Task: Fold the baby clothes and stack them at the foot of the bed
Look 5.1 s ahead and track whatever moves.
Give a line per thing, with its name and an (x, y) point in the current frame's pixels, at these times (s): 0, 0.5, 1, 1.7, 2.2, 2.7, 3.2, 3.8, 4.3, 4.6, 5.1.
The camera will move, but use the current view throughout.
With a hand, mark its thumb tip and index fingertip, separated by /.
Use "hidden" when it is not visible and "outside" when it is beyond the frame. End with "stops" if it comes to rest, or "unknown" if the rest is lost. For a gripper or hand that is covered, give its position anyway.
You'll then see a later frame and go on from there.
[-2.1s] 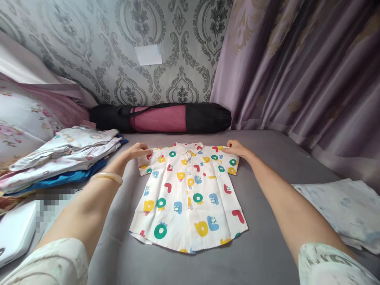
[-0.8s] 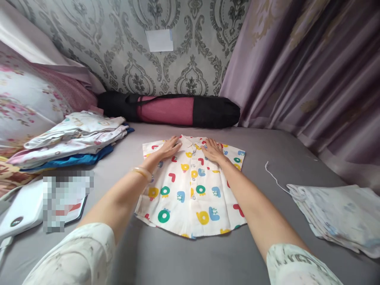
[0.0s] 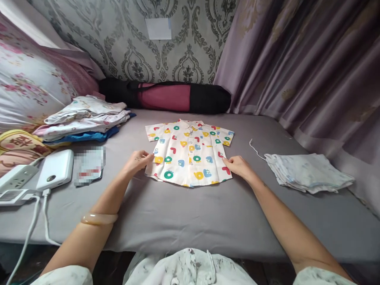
left hand: (156, 154)/(151, 159) (153, 158)/(155, 154) (155, 157)/(154, 156) (166, 145)/(164, 149) (159, 141)/(158, 138) (181, 145)/(180, 138) unknown
right hand: (222, 160)/(228, 169) (224, 163)/(227, 168) (225, 162)/(227, 160) (208, 167)/(206, 157) (205, 171)/(202, 160) (212, 164)/(214, 152) (223, 158)/(225, 158) (229, 161)/(229, 163) (227, 161)/(226, 162) (221, 164)/(221, 155) (216, 174)/(209, 160)

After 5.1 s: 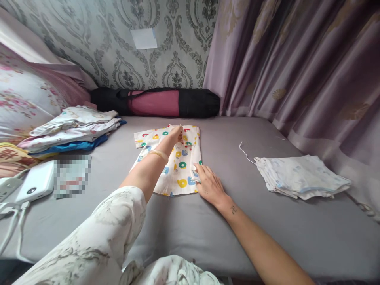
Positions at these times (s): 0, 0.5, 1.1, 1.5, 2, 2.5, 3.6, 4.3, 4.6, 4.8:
right hand: (201, 181)/(194, 165) (195, 181)/(192, 182) (194, 148)/(190, 144) (182, 135)/(187, 130) (183, 135)/(187, 130) (174, 137)/(175, 132) (181, 129)/(186, 125) (181, 135)/(184, 131) (185, 133)/(187, 128) (185, 142)/(190, 136)

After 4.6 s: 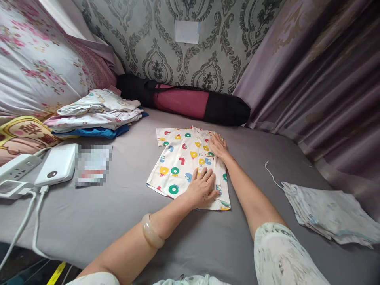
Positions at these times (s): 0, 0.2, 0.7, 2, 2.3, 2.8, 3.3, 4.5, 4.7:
white baby shirt with colorful letters: (190, 166) (190, 166) (190, 166) (192, 164) (192, 164) (193, 169) (198, 169) stops
left hand: (219, 191)/(216, 176) (211, 179)/(214, 174) (190, 161)/(193, 157) (166, 157)/(160, 159) (169, 155)/(164, 157) (181, 158)/(176, 157) (184, 164)/(183, 162) (190, 185)/(188, 159) (193, 176)/(191, 160)
right hand: (209, 139)/(210, 134) (209, 149)/(213, 143) (211, 167)/(214, 156) (155, 138)/(158, 134) (164, 132)/(164, 132) (193, 130)/(194, 123) (199, 143)/(205, 135) (182, 134)/(186, 129) (185, 131)/(188, 126)

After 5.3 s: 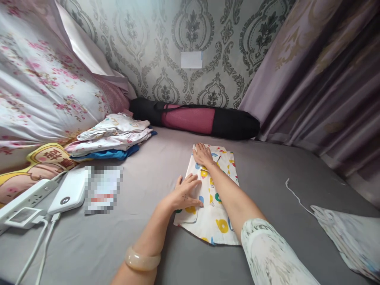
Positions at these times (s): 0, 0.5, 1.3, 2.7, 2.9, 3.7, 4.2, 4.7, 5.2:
white baby shirt with colorful letters: (210, 192) (210, 192) (210, 192) (210, 192) (210, 192) (210, 192) (210, 192) (215, 195) (216, 198)
right hand: (194, 149)/(196, 144) (202, 152)/(208, 148) (208, 153)/(212, 147) (171, 199)/(178, 182) (191, 190)/(195, 174) (205, 168)/(205, 159) (207, 168)/(207, 160) (241, 225)/(233, 214) (246, 246)/(234, 236)

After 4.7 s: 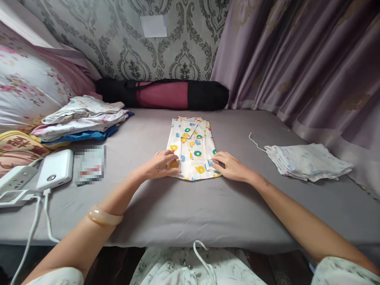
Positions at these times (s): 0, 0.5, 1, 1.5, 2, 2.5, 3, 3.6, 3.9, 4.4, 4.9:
white baby shirt with colorful letters: (192, 148) (193, 148) (191, 148) (191, 147) (191, 141) stops
left hand: (180, 171)/(180, 162) (174, 176)/(177, 175) (162, 171)/(178, 166) (165, 169)/(174, 166) (170, 154)/(173, 155) (169, 152)/(168, 151) (171, 147)/(172, 142) (189, 146)/(186, 139) (188, 146)/(186, 138) (184, 148)/(180, 141) (180, 150)/(177, 143)
right hand: (214, 165)/(209, 160) (217, 174)/(209, 173) (222, 169)/(208, 163) (220, 168)/(209, 163) (216, 158)/(211, 160) (215, 153)/(219, 158) (210, 147)/(208, 143) (191, 145)/(190, 136) (192, 144)/(191, 135) (198, 147)/(197, 138) (205, 146)/(206, 138)

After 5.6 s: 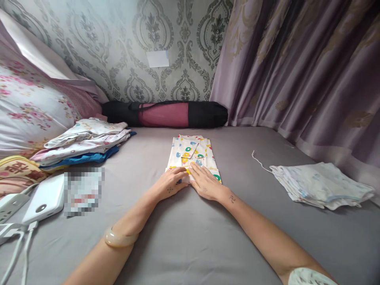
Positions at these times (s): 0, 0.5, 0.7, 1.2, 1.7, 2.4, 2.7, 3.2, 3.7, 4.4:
white baby shirt with colorful letters: (192, 159) (193, 157) (192, 158) (193, 156) (193, 169) (194, 177) (194, 169) stops
left hand: (188, 184)/(189, 178) (186, 177)/(188, 179) (184, 179)/(188, 177) (168, 175)/(178, 168) (163, 192)/(175, 188) (170, 172)/(173, 168) (176, 158)/(174, 161) (174, 157)/(175, 160) (175, 157)/(173, 157) (177, 155)/(174, 157)
right hand: (190, 180)/(188, 168) (197, 180)/(189, 168) (206, 175)/(195, 169) (222, 173)/(210, 172) (226, 188)/(218, 190) (227, 185)/(224, 185) (217, 168)/(218, 170) (216, 162)/(217, 167) (217, 161)/(217, 164) (216, 159)/(220, 158)

